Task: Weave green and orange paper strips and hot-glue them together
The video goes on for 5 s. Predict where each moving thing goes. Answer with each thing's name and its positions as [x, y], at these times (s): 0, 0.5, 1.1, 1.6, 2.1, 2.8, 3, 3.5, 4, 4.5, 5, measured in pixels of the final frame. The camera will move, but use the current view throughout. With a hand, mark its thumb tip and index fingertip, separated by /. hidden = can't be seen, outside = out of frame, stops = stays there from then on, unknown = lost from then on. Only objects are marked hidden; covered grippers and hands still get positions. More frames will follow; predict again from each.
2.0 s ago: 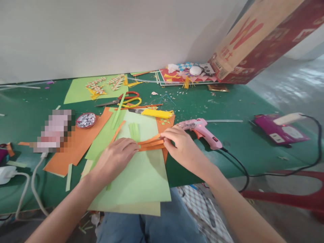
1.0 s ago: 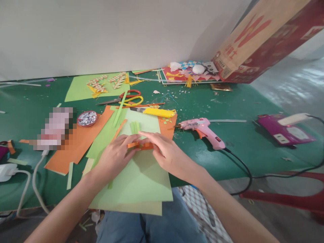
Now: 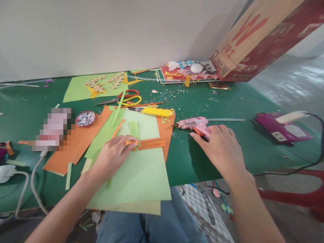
pink hot glue gun: [200, 126] [178, 124] [167, 127] [167, 127] [170, 125] [197, 120] [198, 121] [201, 121] [201, 125] [199, 128] [200, 131]
left hand: [135, 142]/[136, 143] [135, 141]/[135, 142] [134, 141]/[135, 142] [135, 143]/[135, 139] [134, 145]/[138, 145] [137, 139]/[138, 140] [138, 139]/[138, 140] [138, 140]/[138, 140] [142, 146]/[140, 143] [135, 148]/[135, 148] [129, 148]/[136, 146]
right hand: [193, 132]/[203, 135] [177, 133]/[185, 129] [169, 135]/[171, 132] [168, 136]/[171, 131] [167, 134]/[175, 130] [189, 129]/[200, 127] [191, 130]/[202, 128] [193, 129]/[204, 128] [194, 131]/[203, 130] [194, 130]/[201, 128] [170, 140]/[166, 137]

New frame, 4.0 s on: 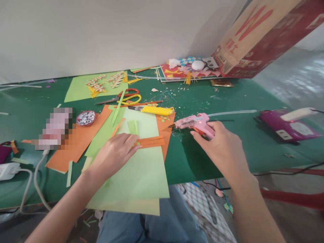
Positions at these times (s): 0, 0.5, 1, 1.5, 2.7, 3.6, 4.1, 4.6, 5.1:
woven green and orange paper strips: [141, 140] [139, 140] [137, 145] [134, 145] [133, 155] [136, 148] stops
left hand: [140, 145]/[138, 142] [132, 147]/[133, 147] [126, 146]/[134, 145] [125, 141]/[131, 135] [133, 151]/[133, 138] [138, 146]/[137, 138] [139, 145]/[139, 137] [134, 147]/[138, 146] [133, 148]/[138, 147]
right hand: [192, 130]/[202, 129] [193, 129]/[200, 126] [167, 139]/[163, 136] [161, 144]/[156, 142] [146, 164]/[149, 132] [158, 145]/[159, 136] [167, 147]/[164, 141] [162, 146]/[159, 147] [165, 145]/[157, 141]

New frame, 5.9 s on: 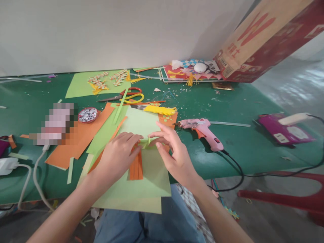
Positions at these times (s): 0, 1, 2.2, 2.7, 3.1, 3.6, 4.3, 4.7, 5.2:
pink hot glue gun: [203, 129] [203, 129] [181, 127] [165, 129] [166, 129] [166, 129] [182, 126] [200, 125] [211, 130]
left hand: [137, 144]/[142, 140] [139, 144]/[139, 145] [137, 142]/[135, 147] [137, 141]/[132, 148] [136, 142]/[133, 147] [134, 142]/[137, 138] [135, 142]/[137, 140] stops
right hand: [158, 143]/[154, 122] [160, 141]/[152, 118] [179, 133]/[186, 130] [168, 134]/[170, 132] [169, 135]/[171, 134] [167, 135]/[171, 132] [178, 132]/[186, 130] [194, 132]/[203, 131] [205, 132]/[212, 136]

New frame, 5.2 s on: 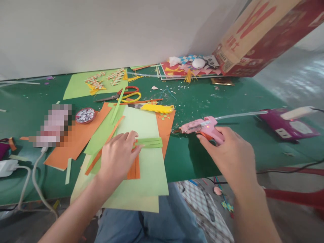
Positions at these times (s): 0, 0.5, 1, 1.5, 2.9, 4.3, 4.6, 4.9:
woven green and orange paper strips: [140, 145] [136, 147] [136, 148] [139, 144] [141, 145] [113, 129] [110, 123] [120, 120]
left hand: [136, 143]/[135, 140] [134, 148]/[135, 134] [136, 145]/[137, 134] [139, 142]/[137, 133] [131, 151]/[138, 153] [113, 129]/[110, 129] [102, 116]/[99, 121] [112, 135]/[120, 134]
right hand: [200, 130]/[209, 134] [204, 134]/[214, 131] [179, 147]/[175, 148] [136, 152]/[141, 158] [157, 155]/[156, 163] [219, 152]/[220, 157] [253, 156]/[274, 175] [236, 152]/[242, 178]

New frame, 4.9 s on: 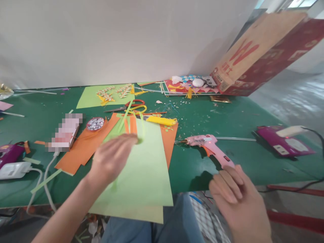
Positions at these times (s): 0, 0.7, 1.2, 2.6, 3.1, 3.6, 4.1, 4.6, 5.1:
woven green and orange paper strips: [135, 130] [141, 147] [141, 148] [141, 147] [140, 146] [140, 148] stops
pink hot glue gun: [210, 144] [210, 144] [210, 144] [210, 144] [210, 144] [210, 144] [208, 144] [202, 141] [170, 140]
left hand: [128, 142]/[135, 141] [141, 157]/[142, 152] [135, 149]/[138, 150] [135, 151]/[138, 154] [136, 153]/[141, 149] [134, 150]/[139, 151] [131, 153]/[136, 154] stops
right hand: [237, 163]/[244, 188] [151, 159]/[146, 151] [156, 154]/[151, 140] [151, 161]/[144, 158] [149, 164]/[139, 159] [155, 161]/[151, 158] [200, 152]/[208, 145] [196, 146]/[205, 145] [170, 147]/[173, 142]

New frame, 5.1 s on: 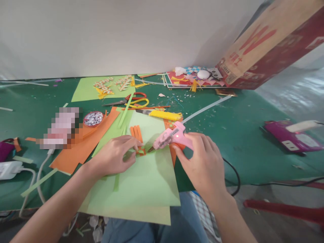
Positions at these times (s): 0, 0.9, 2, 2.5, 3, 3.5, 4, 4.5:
woven green and orange paper strips: [143, 146] [143, 145] [147, 145] [148, 145] [148, 144] [149, 147] stops
pink hot glue gun: [176, 135] [172, 136] [207, 132] [218, 135] [223, 135] [221, 139] stops
left hand: [132, 151]/[138, 151] [135, 151]/[139, 150] [143, 149]/[142, 149] [144, 149]/[144, 150] [147, 151]/[143, 150] [144, 154]/[146, 150] [143, 153]/[143, 153] [142, 152]/[143, 153]
right hand: [177, 144]/[182, 138] [174, 143]/[176, 139] [202, 139]/[219, 120] [212, 141]/[227, 124] [216, 140]/[232, 124] [208, 144]/[218, 130] [164, 164]/[160, 158] [178, 157]/[172, 151]

